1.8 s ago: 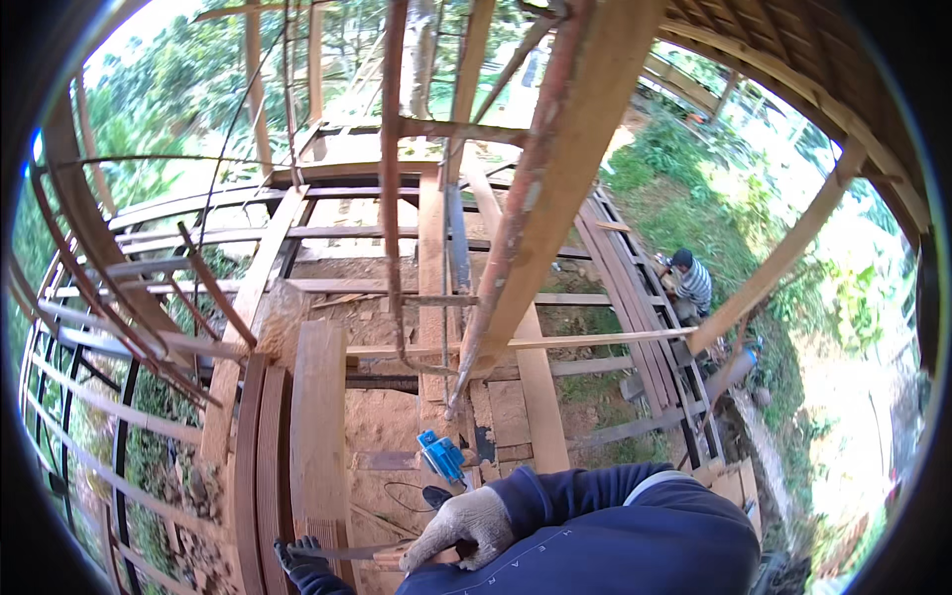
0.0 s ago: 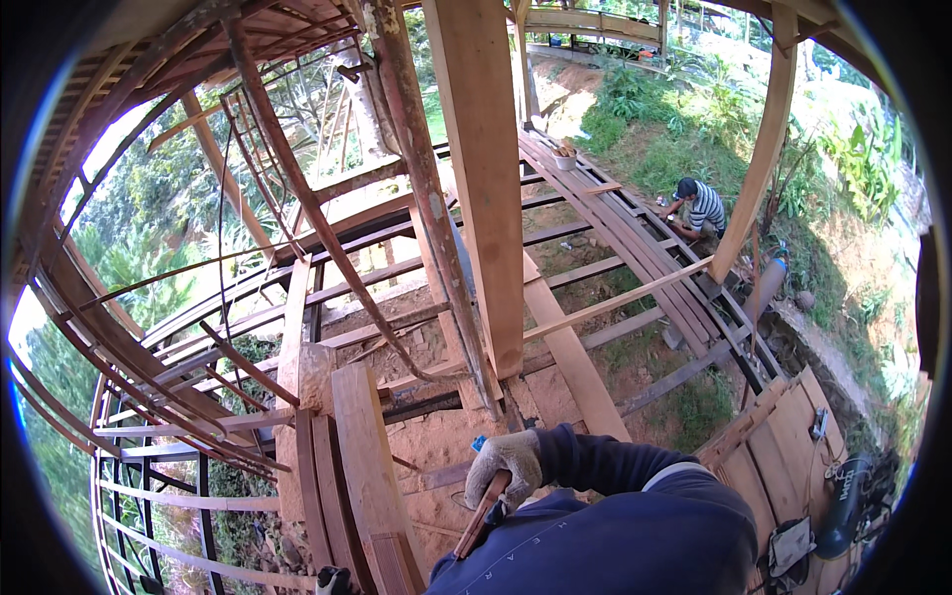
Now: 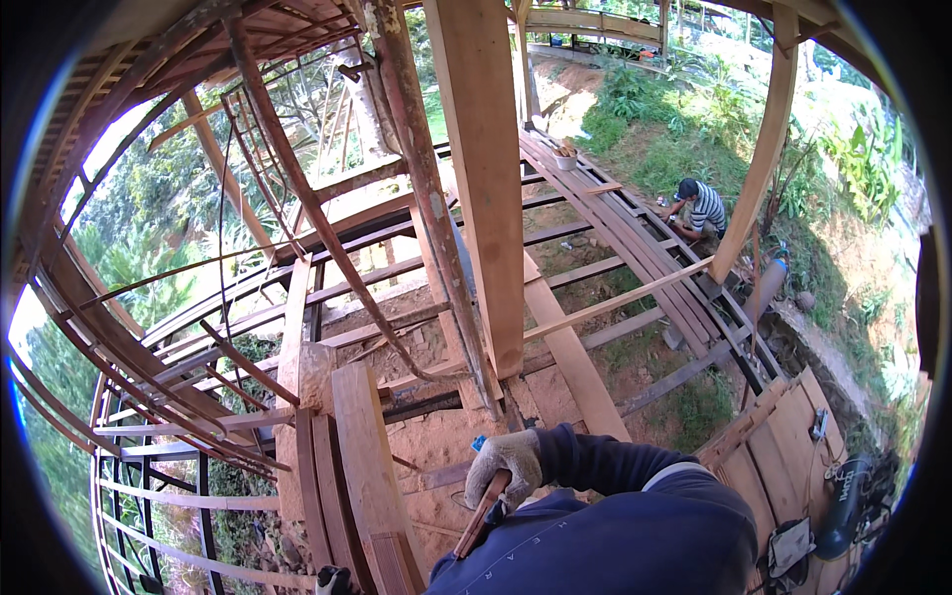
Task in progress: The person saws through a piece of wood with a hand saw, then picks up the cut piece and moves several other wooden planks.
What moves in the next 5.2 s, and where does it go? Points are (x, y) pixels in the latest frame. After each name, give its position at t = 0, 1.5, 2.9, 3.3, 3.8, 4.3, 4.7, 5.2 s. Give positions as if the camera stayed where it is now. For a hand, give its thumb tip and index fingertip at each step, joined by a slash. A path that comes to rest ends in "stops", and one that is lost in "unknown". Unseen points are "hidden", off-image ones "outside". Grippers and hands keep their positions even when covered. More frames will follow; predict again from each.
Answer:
hand saw with wooden handle: (474, 528) (399, 509) (396, 536) (407, 529) (402, 530) (397, 533) (382, 532) (370, 529)
long grooved dark brown plank: (399, 573) outside outside outside outside outside outside outside
left hand: (331, 575)/(334, 564) outside (389, 548)/(368, 557) (384, 546)/(361, 554) (381, 547)/(358, 555) (380, 548)/(359, 557) stops
right hand: (511, 516)/(475, 504) (467, 495)/(444, 477) (454, 537)/(431, 515) (460, 524)/(442, 505) (459, 525)/(430, 509) (450, 530)/(421, 519) (443, 534)/(409, 520) (436, 537)/(408, 524)

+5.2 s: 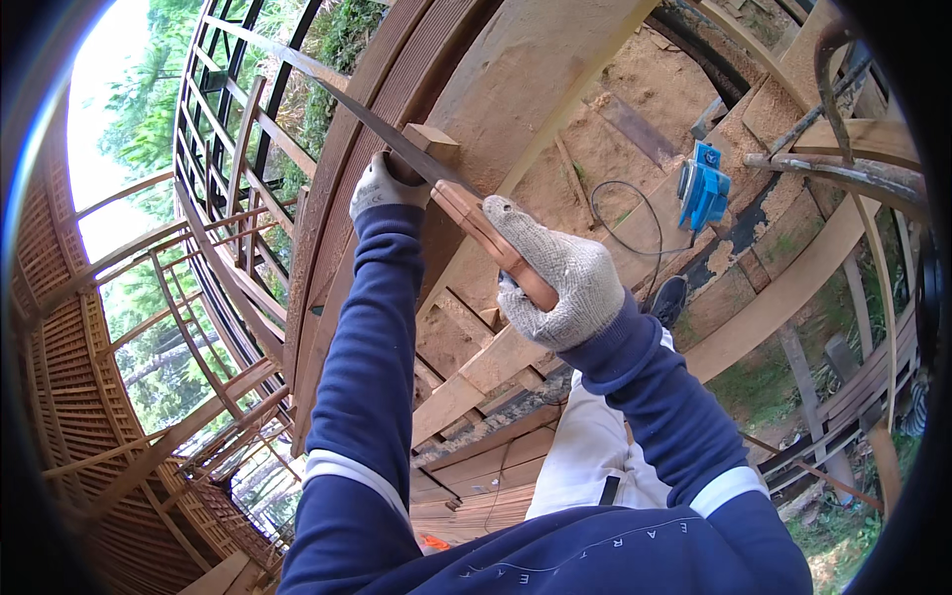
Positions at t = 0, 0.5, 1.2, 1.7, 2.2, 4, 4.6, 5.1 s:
hand saw with wooden handle: (424, 165) (437, 179) (533, 272) (501, 233) (478, 205) (455, 200) (585, 236) (562, 237)
long grooved dark brown plank: (339, 290) (333, 287) (329, 295) (334, 295) (355, 303) (353, 321) (343, 331) (346, 316)
left hand: (435, 171)/(391, 159) (429, 177)/(383, 162) (422, 177)/(373, 163) (427, 174)/(380, 160) (452, 194)/(414, 178) (449, 173)/(405, 157) stops
right hand: (529, 293)/(509, 226) (521, 294)/(508, 216) (615, 379)/(614, 304) (588, 364)/(582, 292) (584, 329)/(567, 274) (544, 285)/(530, 215) (657, 357)/(667, 295) (648, 345)/(649, 283)

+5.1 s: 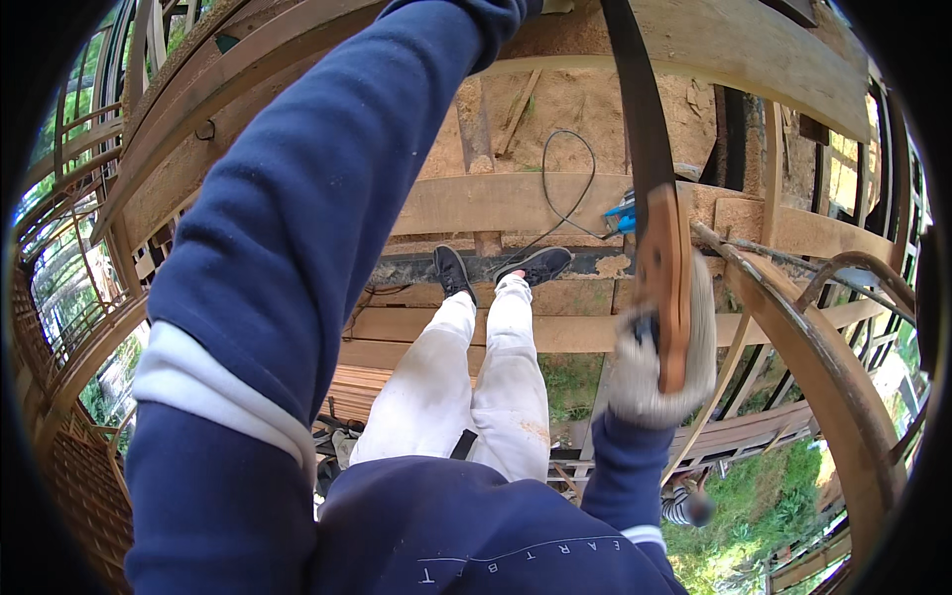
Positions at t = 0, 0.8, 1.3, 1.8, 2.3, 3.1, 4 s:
hand saw with wooden handle: (652, 156) (641, 207) (609, 69) (691, 180) (652, 156) (612, 89) (610, 80)
long grooved dark brown plank: (275, 48) (274, 49) (304, 29) (302, 25) (287, 20) (301, 14) (301, 16)
left hand: (566, 1)/outside (560, 1)/outside (552, 0)/outside (549, 4)/outside (557, 10)/outside outside outside
right hand: (661, 315)/(692, 263) (642, 345)/(666, 299) (592, 208)/(640, 148) (649, 370)/(687, 330) (619, 335)/(669, 291) (602, 274)/(654, 216) (606, 229)/(652, 175)

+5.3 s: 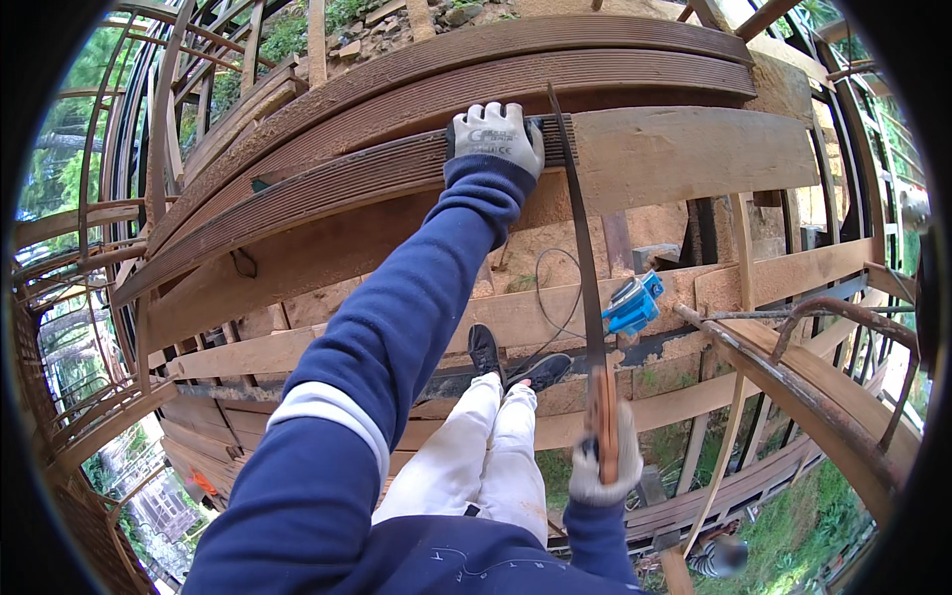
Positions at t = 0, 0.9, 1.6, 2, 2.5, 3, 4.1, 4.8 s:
hand saw with wooden handle: (591, 297) (588, 297) (577, 227) (575, 214) (586, 296) (595, 350) (597, 270) (631, 292)
long grooved dark brown plank: (350, 178) (344, 177) (338, 182) (342, 185) (341, 186) (357, 179) (369, 170) (389, 193)
left hand: (530, 127)/(511, 117) (527, 125)/(511, 116) (522, 122)/(506, 117) (526, 126)/(512, 119) (521, 127)/(509, 122) (513, 119)/(497, 114) (508, 109)/(489, 102) (574, 202)/(578, 134)
right hand: (592, 413)/(617, 374) (585, 401)/(615, 363) (575, 348)/(606, 307) (580, 343)/(612, 299) (578, 396)/(607, 356) (566, 446)/(592, 404) (564, 398)/(597, 352) (604, 410)/(628, 375)

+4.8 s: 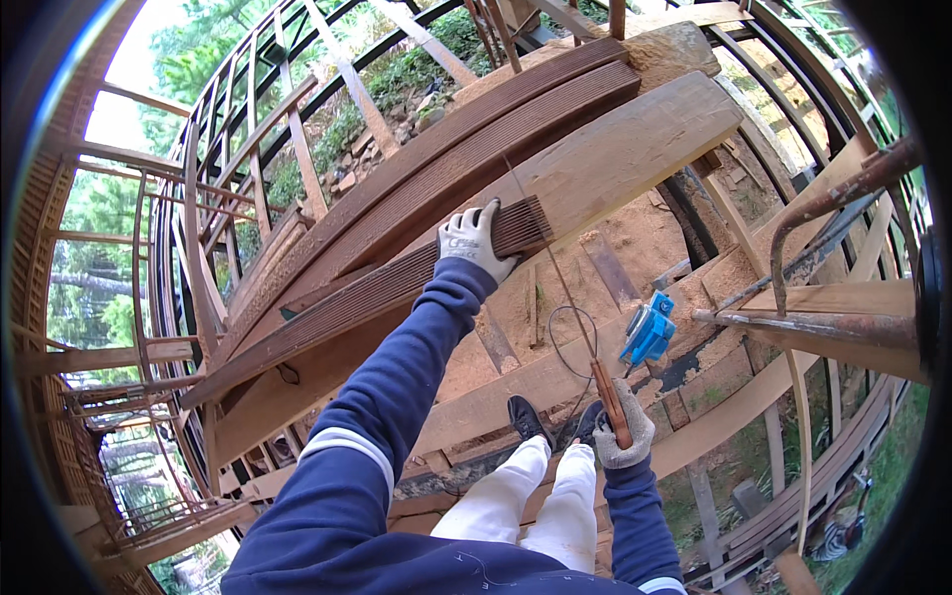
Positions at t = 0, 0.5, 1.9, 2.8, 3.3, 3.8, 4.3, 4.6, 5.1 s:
hand saw with wooden handle: (573, 309) (583, 342) (597, 307) (626, 151) (579, 83) stops
long grooved dark brown plank: (364, 297) (370, 297) (367, 288) (375, 299) (357, 313) (346, 316) (335, 318) (332, 324) (312, 328)
small wooden offcut block: hidden hidden (570, 146) (570, 146) (570, 146) (580, 137) (525, 168) (490, 172) (456, 155)
left hand: (510, 256)/(488, 201) (525, 255)/(488, 207) (517, 254)/(489, 206) (530, 262)/(496, 209) (550, 267)/(522, 219) (551, 261)/(531, 217) (538, 250)/(504, 207) (492, 348)/(461, 333) (544, 500)/(544, 511)
right hand: (601, 426)/(614, 386) (606, 455)/(624, 415) (617, 444)/(627, 404) (661, 280)/(667, 229) (654, 175)/(626, 124) (592, 156)/(596, 129) (554, 166)/(539, 156) (524, 171)/(509, 159) (546, 254)/(510, 200)

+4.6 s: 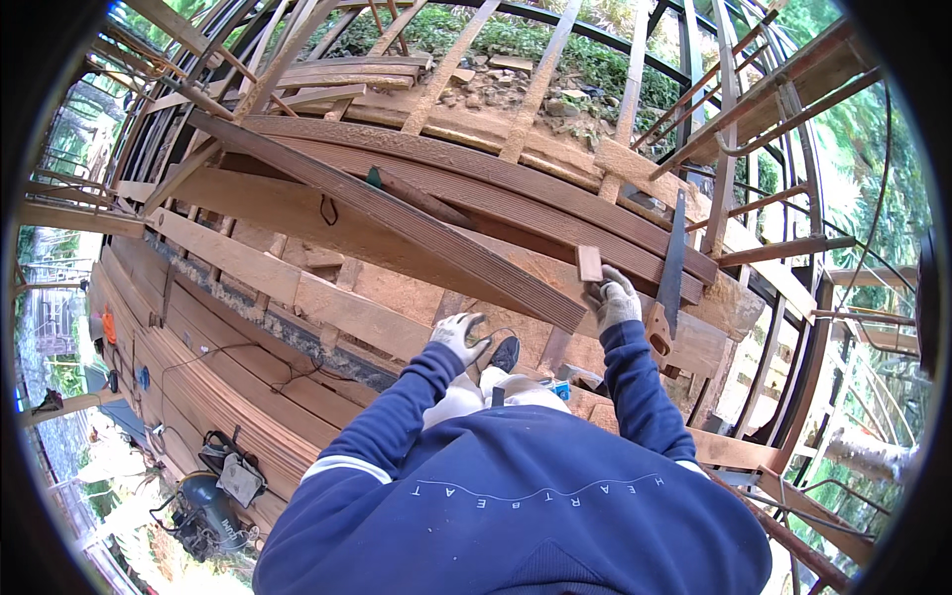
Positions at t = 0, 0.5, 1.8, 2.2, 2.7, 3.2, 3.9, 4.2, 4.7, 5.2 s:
long grooved dark brown plank: (409, 223) (392, 209) (361, 213) (371, 223) (385, 238) (375, 221) (337, 192) (389, 233) (362, 220) (332, 229)
small wooden offcut block: (589, 263) (587, 227) stops
left hand: (488, 343)/(479, 315) (406, 437)/(396, 442) (392, 256)/(373, 241) (380, 253)/(382, 208) (361, 215)/(366, 201) (370, 212)/(374, 198) (323, 205)/(346, 164) (288, 193)/(304, 158) (285, 193)/(304, 167) (300, 235)/(312, 201)
right hand: (604, 288)/(605, 271) (561, 328)/(578, 283) (554, 362)/(572, 330) (552, 355)/(573, 329) (564, 346)/(574, 336) (555, 340)/(570, 335) (481, 311)/(512, 278) (493, 288)/(508, 279) (507, 318)/(530, 294) (520, 307)/(549, 276)

